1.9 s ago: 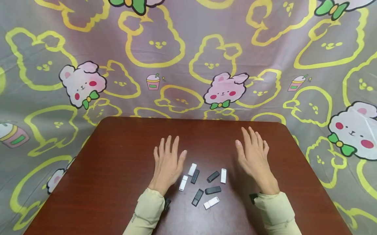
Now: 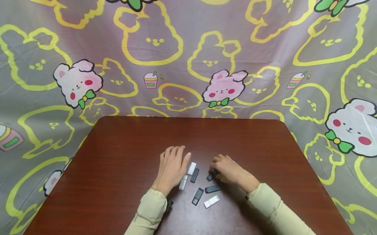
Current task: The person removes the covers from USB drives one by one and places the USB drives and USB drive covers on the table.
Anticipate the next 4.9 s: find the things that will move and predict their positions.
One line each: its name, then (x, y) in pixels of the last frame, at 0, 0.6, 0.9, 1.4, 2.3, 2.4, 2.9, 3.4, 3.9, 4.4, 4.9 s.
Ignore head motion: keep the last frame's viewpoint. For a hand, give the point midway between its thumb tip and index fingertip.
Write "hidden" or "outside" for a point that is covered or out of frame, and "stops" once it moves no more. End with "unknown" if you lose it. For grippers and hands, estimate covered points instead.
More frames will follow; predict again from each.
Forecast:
black USB drive: (211, 176) (211, 160) (212, 148) (210, 148) (209, 151) (209, 151) (211, 147) (213, 143) (210, 141) (208, 144) (209, 146)
left hand: (187, 151) (188, 149) (194, 147) (203, 146) (206, 150) (206, 150) (206, 148) (208, 147) (207, 142) (207, 144) (207, 147)
right hand: (214, 174) (213, 161) (213, 151) (211, 151) (208, 153) (208, 153) (211, 150) (211, 146) (211, 144) (208, 147) (209, 151)

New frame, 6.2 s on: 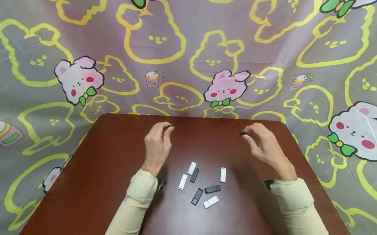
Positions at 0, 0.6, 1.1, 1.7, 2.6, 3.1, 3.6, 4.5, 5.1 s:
black USB drive: (244, 133) (262, 115) (262, 120) (257, 132) (257, 141) stops
black USB cap: (169, 127) hidden hidden (185, 140) (186, 139) (186, 140) (184, 135) (181, 133) (179, 135)
left hand: (170, 127) (189, 136) (188, 135) (188, 139) (187, 140) (186, 140) (185, 136) (181, 134) (180, 136)
right hand: (245, 137) (261, 116) (262, 120) (258, 132) (257, 141) (257, 141) (263, 127) (248, 123) (236, 145)

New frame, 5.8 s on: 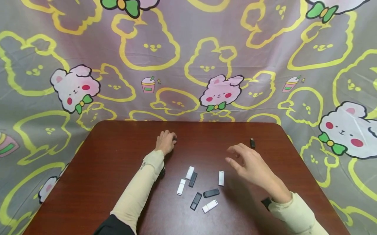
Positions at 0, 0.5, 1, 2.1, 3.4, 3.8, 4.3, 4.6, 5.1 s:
white USB drive: (221, 178) (221, 178) (221, 178) (221, 177) (214, 153) (209, 153) (208, 152) (208, 153) (210, 157)
left hand: (176, 140) (174, 137) (177, 153) (180, 163) (200, 156) (207, 156) (206, 158) stops
right hand: (228, 158) (229, 154) (224, 157) (218, 180) (213, 155) (208, 156) (205, 156) (208, 155) (209, 159)

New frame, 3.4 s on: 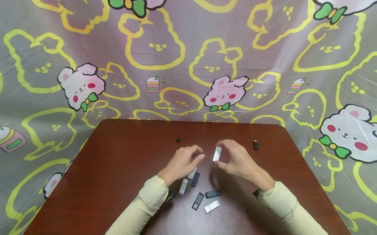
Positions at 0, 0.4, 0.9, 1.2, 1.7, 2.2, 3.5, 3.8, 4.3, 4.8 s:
white USB drive: (217, 153) (213, 154) (212, 152) (212, 153) (213, 157) (235, 143) (242, 129) (245, 128) (251, 128) (254, 129)
white USB cap: hidden hidden hidden (206, 155) (206, 158) hidden (193, 156) (193, 152) hidden hidden
right hand: (216, 155) (211, 156) (209, 156) (211, 156) (212, 160) (232, 146) (242, 130) (245, 130) (251, 131) (256, 131)

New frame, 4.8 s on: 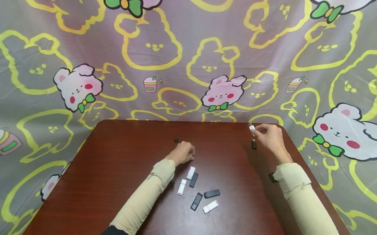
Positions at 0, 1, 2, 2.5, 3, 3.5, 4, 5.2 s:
white USB drive: (252, 129) (250, 138) (249, 143) stops
white USB cap: hidden (192, 154) (193, 155) (191, 153) (182, 140) (182, 135) (183, 138) (181, 141)
left hand: (193, 158) (193, 154) (195, 155) (193, 154) (184, 142) (183, 134) (183, 137) (179, 136)
right hand: (255, 130) (252, 139) (254, 141) (251, 148) (252, 137) (235, 133) (222, 145) (216, 156)

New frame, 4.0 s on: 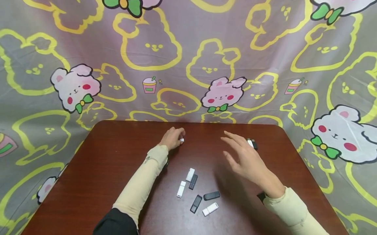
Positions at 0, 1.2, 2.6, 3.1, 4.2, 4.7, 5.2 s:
black USB drive: (211, 195) (211, 195) (208, 197) (212, 174) (212, 160) (211, 160) (212, 156)
left hand: (182, 139) (178, 138) (184, 164) (189, 162) (207, 160) (206, 163) (209, 163)
right hand: (222, 146) (216, 158) (209, 197) (213, 176) (210, 163) (212, 163) (211, 160)

